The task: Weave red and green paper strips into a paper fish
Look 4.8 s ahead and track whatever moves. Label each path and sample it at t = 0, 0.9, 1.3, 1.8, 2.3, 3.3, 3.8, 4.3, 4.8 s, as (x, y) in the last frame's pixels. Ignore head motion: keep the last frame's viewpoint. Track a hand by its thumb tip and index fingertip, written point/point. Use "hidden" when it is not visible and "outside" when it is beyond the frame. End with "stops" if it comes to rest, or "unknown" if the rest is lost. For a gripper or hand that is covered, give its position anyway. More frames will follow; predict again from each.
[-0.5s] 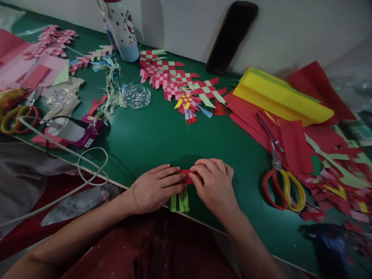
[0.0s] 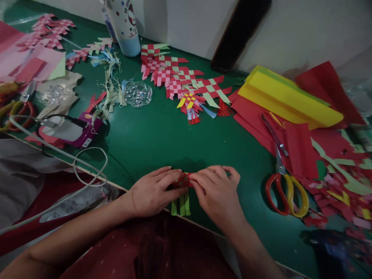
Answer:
red and green woven paper strips: (183, 184) (183, 184) (185, 184) (181, 187) (176, 194) (183, 186) (186, 185) stops
left hand: (173, 193)/(187, 188) (172, 196)/(188, 193) (173, 193)/(187, 186) (174, 192)/(181, 181) (167, 190)/(183, 177) (173, 191)/(182, 184) (173, 196)/(185, 186) (167, 228)/(188, 190) (166, 230)/(186, 190)
right hand: (194, 177)/(190, 179) (194, 184)/(194, 183) (195, 181)/(195, 182) (184, 189)/(182, 189) (178, 182)/(177, 181) (182, 208)/(182, 190) (195, 202)/(195, 187) (190, 217)/(188, 204) (188, 233)/(188, 218)

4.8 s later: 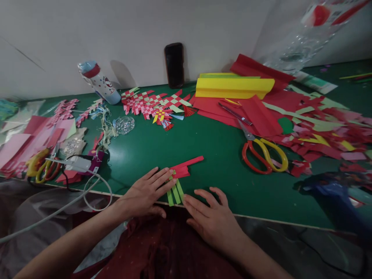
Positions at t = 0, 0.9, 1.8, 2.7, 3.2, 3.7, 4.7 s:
blue hot glue gun: (330, 188) (330, 188) (330, 188) outside (356, 196) (297, 181) (237, 165)
left hand: (167, 220)/(176, 181) (168, 217)/(176, 181) (167, 218)/(179, 190) (169, 215)/(178, 189) (167, 211)/(177, 183) (166, 212)/(172, 182) (164, 211)/(173, 184)
right hand: (186, 216)/(182, 203) (181, 203)/(179, 194) (245, 179)/(238, 169) outside (340, 195)/(331, 204) unknown

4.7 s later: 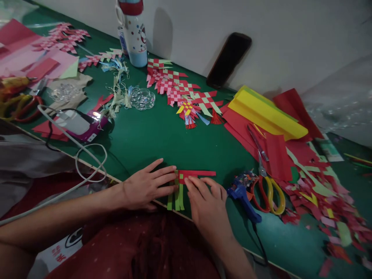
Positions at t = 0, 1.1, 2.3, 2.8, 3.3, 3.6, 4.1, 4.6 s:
left hand: (157, 211)/(176, 188) (171, 232)/(180, 207) (170, 197)/(176, 186) (180, 204)/(177, 183) (180, 206)/(181, 180) (183, 212)/(183, 179) (181, 217)/(182, 179) (181, 218)/(181, 181)
right hand: (191, 192)/(184, 179) (194, 193)/(184, 178) (197, 194)/(184, 179) (196, 194)/(184, 179) (193, 193)/(183, 179) (190, 192)/(184, 179) (196, 194)/(184, 179) (198, 190)/(189, 175)

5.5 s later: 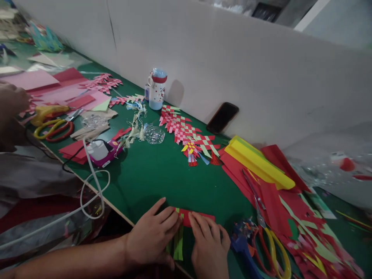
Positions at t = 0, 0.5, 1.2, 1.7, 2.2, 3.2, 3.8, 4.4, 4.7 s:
blue hot glue gun: (242, 242) (242, 242) (242, 242) (242, 242) (242, 242) (242, 242) (242, 242) (241, 245) (259, 258)
left hand: (179, 271)/(182, 219) (179, 267)/(182, 219) (178, 265)/(182, 220) (177, 263)/(182, 219) (170, 260)/(180, 228) (168, 235)/(175, 226) (182, 219)/(182, 222) (179, 212)/(182, 209) (180, 211)/(182, 211)
right hand: (198, 235)/(188, 216) (198, 236)/(188, 216) (196, 246)/(185, 225) (196, 249)/(185, 229) (196, 248)/(185, 227) (193, 245)/(182, 226) (233, 258)/(230, 241) (242, 254)/(246, 235) (257, 267)/(262, 245)

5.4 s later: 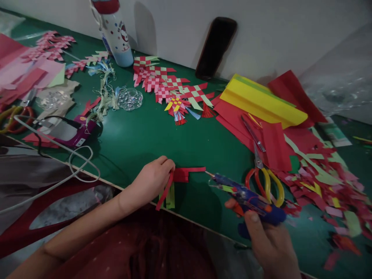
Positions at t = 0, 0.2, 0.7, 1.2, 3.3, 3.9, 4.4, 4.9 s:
blue hot glue gun: (251, 201) (216, 188) (203, 177) (202, 179) hidden (227, 207) (221, 204) (254, 204)
left hand: (167, 171)/(172, 174) (166, 171)/(170, 174) (161, 172)/(171, 170) (163, 172)/(172, 170) (164, 172)/(172, 169) (170, 180)/(175, 177) (168, 176)/(171, 182) (167, 175)/(173, 176)
right hand: (246, 207)/(232, 204) (213, 194)/(206, 197) (201, 182)/(196, 184) (197, 183)/(199, 175) unknown

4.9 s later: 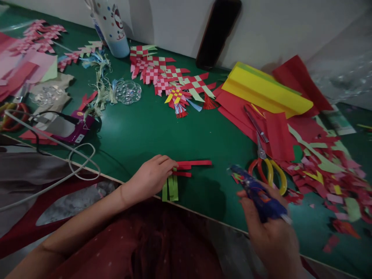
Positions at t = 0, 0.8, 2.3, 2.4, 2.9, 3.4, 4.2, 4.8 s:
red and green woven paper strips: (176, 172) (172, 179) (170, 176) (171, 176) (173, 171) (170, 163) (154, 167) (153, 168)
blue hot glue gun: (259, 194) (242, 187) stops
left hand: (170, 169)/(177, 169) (160, 205)/(172, 174) (164, 187)/(165, 184) (164, 188)/(163, 185) (172, 181)/(168, 178) (168, 165)/(167, 168) (146, 188)/(149, 166) (142, 192)/(150, 168)
right hand: (244, 197)/(245, 185) (168, 212)/(173, 182) (172, 180)/(174, 175) (172, 180)/(173, 176) (174, 179)/(176, 178) (173, 168)/(175, 167) (192, 177)/(188, 165) (156, 187)/(158, 173)

